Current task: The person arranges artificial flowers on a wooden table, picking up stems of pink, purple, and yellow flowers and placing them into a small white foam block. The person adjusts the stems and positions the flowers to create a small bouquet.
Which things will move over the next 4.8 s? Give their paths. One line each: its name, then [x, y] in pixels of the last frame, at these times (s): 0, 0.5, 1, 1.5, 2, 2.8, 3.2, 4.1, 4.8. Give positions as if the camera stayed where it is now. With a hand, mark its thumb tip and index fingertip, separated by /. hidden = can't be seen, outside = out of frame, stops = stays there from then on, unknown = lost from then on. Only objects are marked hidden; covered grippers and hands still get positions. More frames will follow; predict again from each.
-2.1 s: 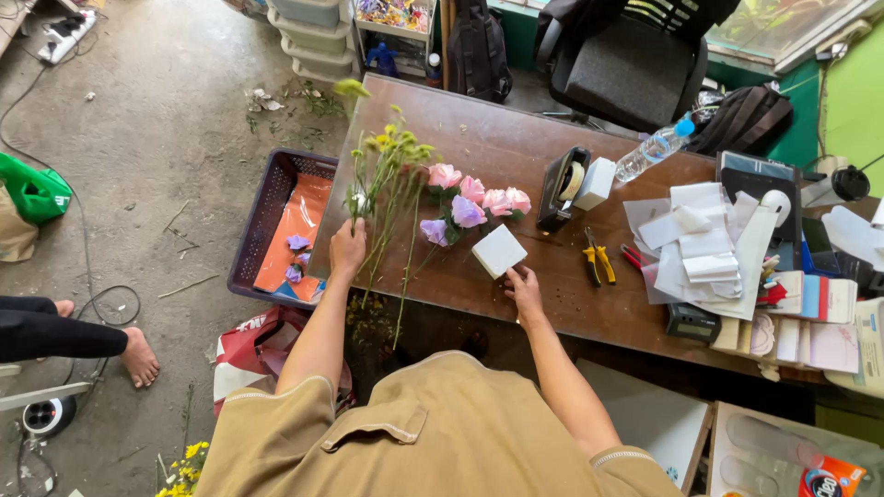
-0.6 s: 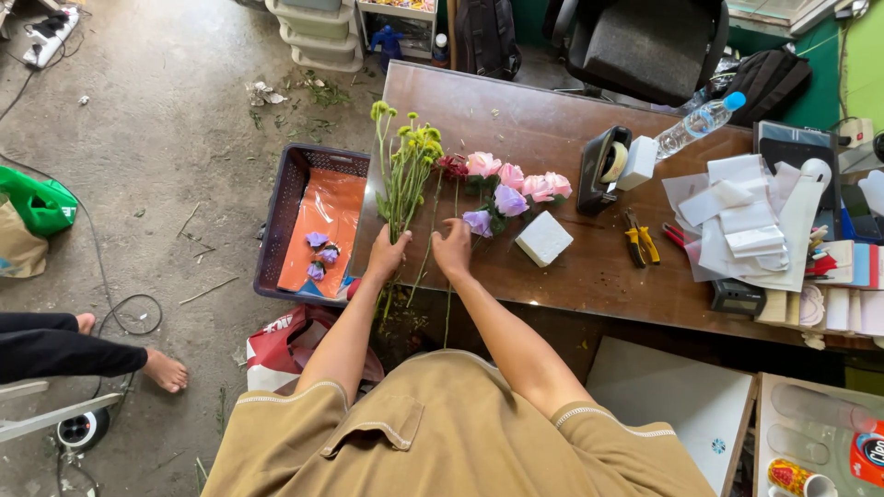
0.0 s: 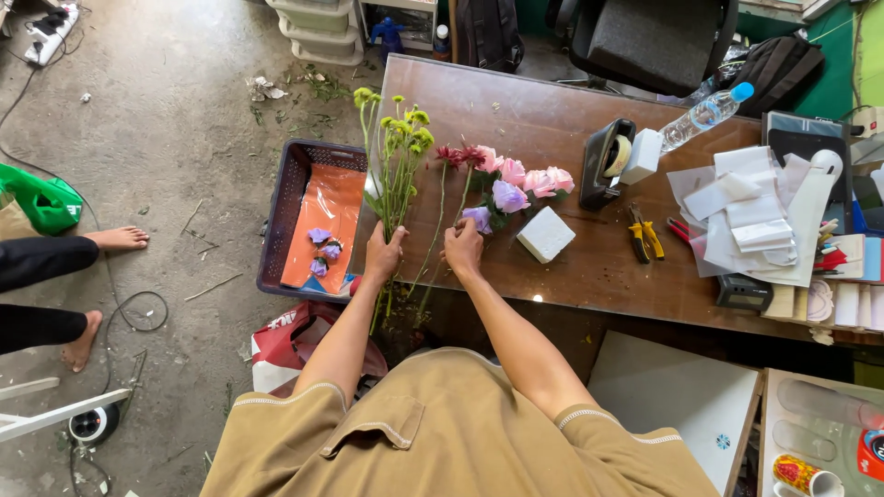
bunch of yellow and green flowers: [394, 173] [397, 179] [414, 168] [412, 173] [409, 180] stops
dark red flower stem: [468, 166] [443, 157] [457, 157] [467, 158] stops
purple rose: [478, 220] [478, 220] [478, 220] [478, 220] [466, 182] [473, 154] [456, 142] [460, 159] [488, 155]
purple rose: [510, 196] [510, 196] [510, 196] [510, 196] [474, 211] [538, 121] [488, 138] [492, 163] [515, 163]
left hand: [405, 227]/[404, 230] [408, 235]/[391, 226] [421, 228]/[400, 213] [426, 238]/[400, 209] [478, 230]/[465, 214] [495, 193]/[490, 190] [499, 178]/[494, 174] [482, 196]/[474, 193] [484, 191]/[478, 181]
right hand: [450, 230]/[453, 227] [430, 224]/[445, 223] [421, 224]/[427, 220] [501, 219]/[509, 223] [515, 171]/[501, 169] [545, 144]/[547, 147] [501, 168]/[500, 160] [514, 184]/[523, 170] [562, 234]/[579, 215]

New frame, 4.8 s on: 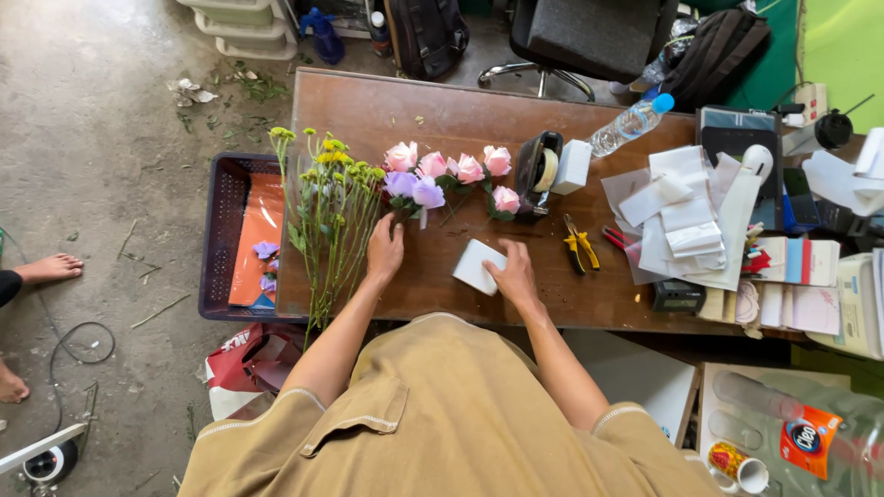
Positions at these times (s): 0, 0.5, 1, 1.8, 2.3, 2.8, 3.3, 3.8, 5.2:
white foam block: [479, 266] [469, 262] [473, 261] [477, 246] [477, 249] [461, 227] [465, 239] [465, 245] [517, 283]
pink rose: [506, 200] [506, 200] [506, 200] [506, 200] [506, 200] [506, 200] [506, 200] [506, 200] [521, 168]
black tape dispenser: [537, 174] [538, 173] [582, 179] stops
small white box: [572, 166] [572, 164] [620, 171] stops
left hand: [399, 224]/[395, 212] [458, 280]/[459, 246] [463, 292]/[473, 257] [464, 271]/[456, 221] [463, 269]/[463, 230] [444, 235]/[451, 233] [461, 262]/[451, 229] [454, 263]/[457, 232] [410, 281]/[407, 261]
right hand: [484, 263]/[501, 241] [529, 203]/[552, 200] [577, 206]/[597, 204] [482, 253]/[498, 231] [475, 272]/[489, 241] [503, 240]/[499, 216] [483, 244]/[495, 206] [482, 259]/[483, 229] [514, 200]/[517, 194]

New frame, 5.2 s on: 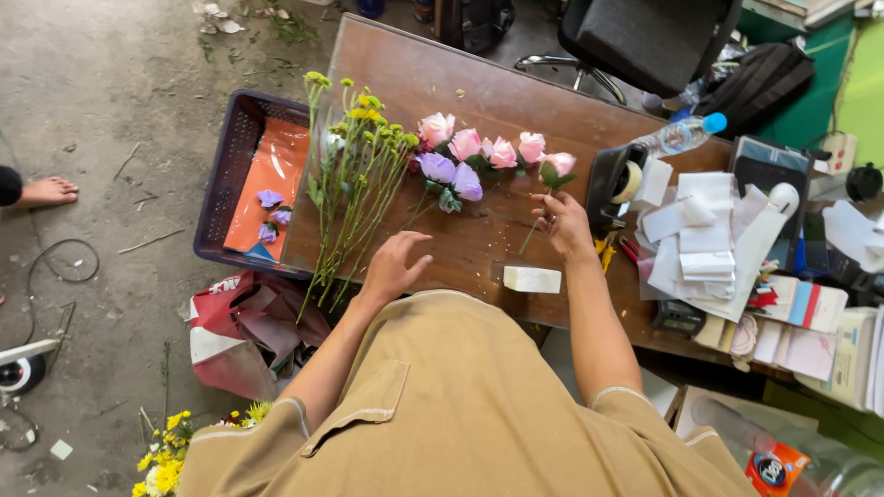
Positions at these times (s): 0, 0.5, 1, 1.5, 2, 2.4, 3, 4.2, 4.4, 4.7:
white foam block: [532, 280] [551, 282] [472, 235] [460, 243] stops
pink rose: [558, 166] [632, 250] [605, 212] [531, 170] [552, 202] [523, 189] stops
green pompom flower stem: hidden hidden hidden hidden hidden [386, 129] [443, 121] [428, 61] [361, 52] [383, 39]
single green pompom sprig: hidden hidden hidden hidden hidden hidden hidden [549, 166] [581, 177] [592, 180]
left hand: [429, 259]/[431, 238] [532, 308]/[568, 267] [457, 252]/[474, 222] [453, 263]/[462, 217] [378, 208]/[368, 189] [369, 190]/[366, 182] [410, 179]/[414, 172] [447, 161]/[446, 143] [413, 144]/[410, 133] [389, 152]/[384, 139]
right hand: [545, 197]/[549, 191] [599, 233]/[604, 235] [563, 234]/[564, 222] [521, 207]/[515, 200] [525, 230]/[527, 224] [518, 227]/[523, 219] [429, 209]/[428, 197] [472, 208]/[470, 204] [497, 207]/[495, 203] [542, 229]/[540, 224]

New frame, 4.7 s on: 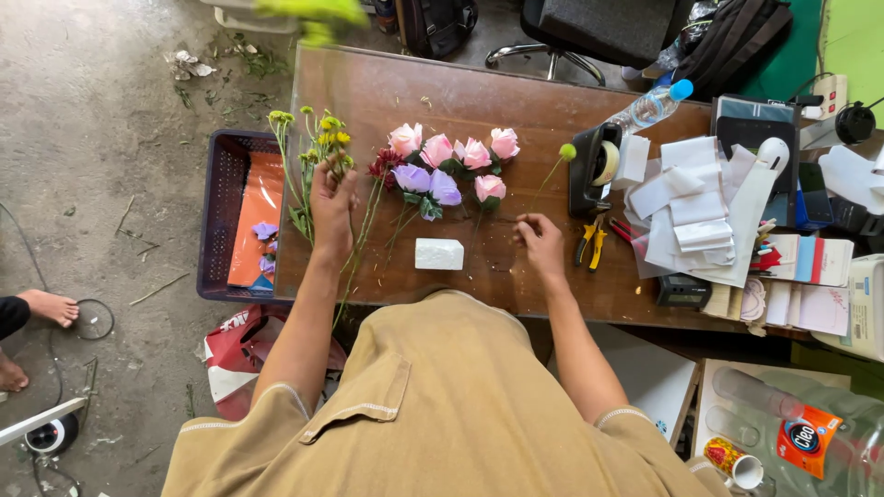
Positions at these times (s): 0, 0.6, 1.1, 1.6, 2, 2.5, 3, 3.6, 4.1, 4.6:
green pompom flower stem: [323, 62] [460, 127] [472, 126] [490, 113] [476, 107] [467, 108] [473, 109] [466, 101] [464, 107] [374, 94]
single green pompom sprig: [555, 168] [513, 189] stops
left hand: [350, 172]/[343, 159] [412, 200]/[416, 196] [417, 199]/[424, 197] [430, 203]/[431, 196] [431, 202]/[433, 191] [437, 209]/[440, 196] [434, 203]/[437, 195] [438, 198]/[441, 188] [449, 201]/[456, 198] [401, 171]/[405, 178]
right hand: [521, 222]/[518, 218] [509, 218]/[512, 208] [455, 190]/[451, 185] [455, 197]/[450, 190] [452, 197]/[448, 191] [454, 199]/[453, 191] [461, 195]/[456, 189] [467, 185]/[461, 183] [457, 191]/[454, 191] [448, 217]/[443, 215]

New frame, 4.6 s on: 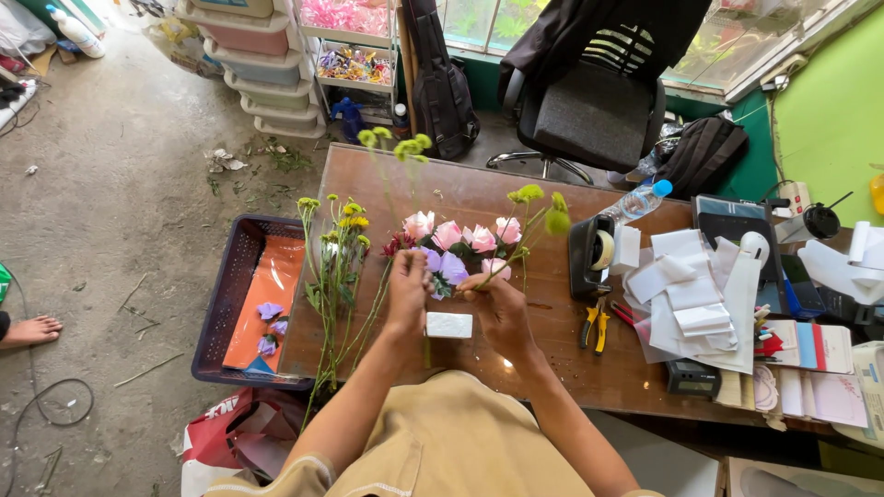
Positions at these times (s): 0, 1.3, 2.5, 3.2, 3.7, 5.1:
green pompom flower stem: [401, 186] [442, 191] [437, 198] [536, 237] [497, 190] [526, 236]
branched green pompom sprig: [532, 228] [534, 272] stops
left hand: [420, 251]/[423, 257] [448, 282]/[429, 259] [441, 277]/[441, 266] [477, 287]/[476, 273] [473, 282]/[469, 276] [464, 277]/[465, 279]
right hand: [465, 290]/[461, 288] [446, 278]/[450, 273] [544, 327]/[540, 325] [481, 268]/[479, 262] [468, 265]/[465, 259] [472, 276]/[470, 272]

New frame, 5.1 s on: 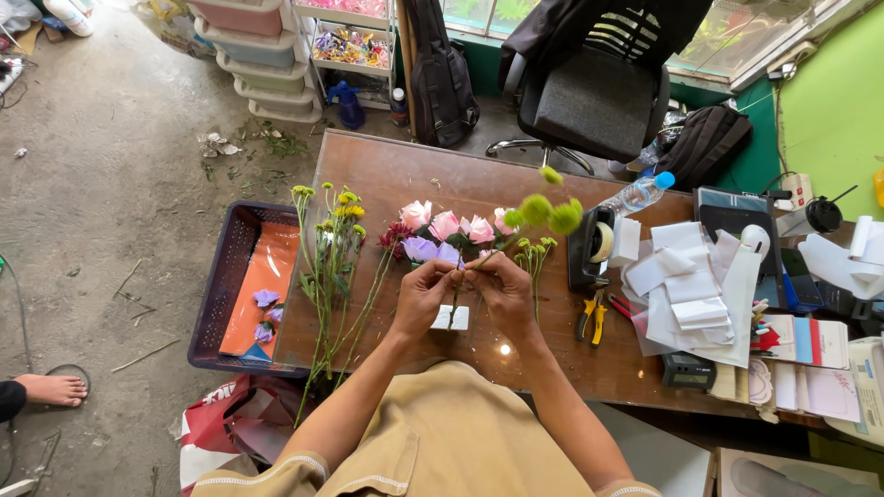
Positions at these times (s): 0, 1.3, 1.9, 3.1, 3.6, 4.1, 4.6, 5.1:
bunch of yellow and green flowers: [329, 262] [329, 262] [329, 262] [329, 262] [329, 262] [334, 262] [350, 256] [357, 267]
pink rose: [498, 259] [498, 259] [518, 261] [477, 308] [479, 280] [480, 261] stops
green pompom flower stem: [525, 228] [526, 267] stops
left hand: [460, 269]/[461, 271] [388, 197]/[385, 194] [389, 253]/[393, 247] [471, 310]/[473, 294] [373, 269]/[370, 250] [329, 278]/[326, 276] [321, 293]/[324, 288] [313, 278]/[316, 273]
right hand: [469, 269]/[466, 264] [482, 309]/[489, 308] [502, 306]/[497, 305] [458, 305]/[461, 283] [482, 300]/[490, 288] [484, 296]/[498, 277] [417, 295]/[424, 276] [384, 291]/[381, 281]

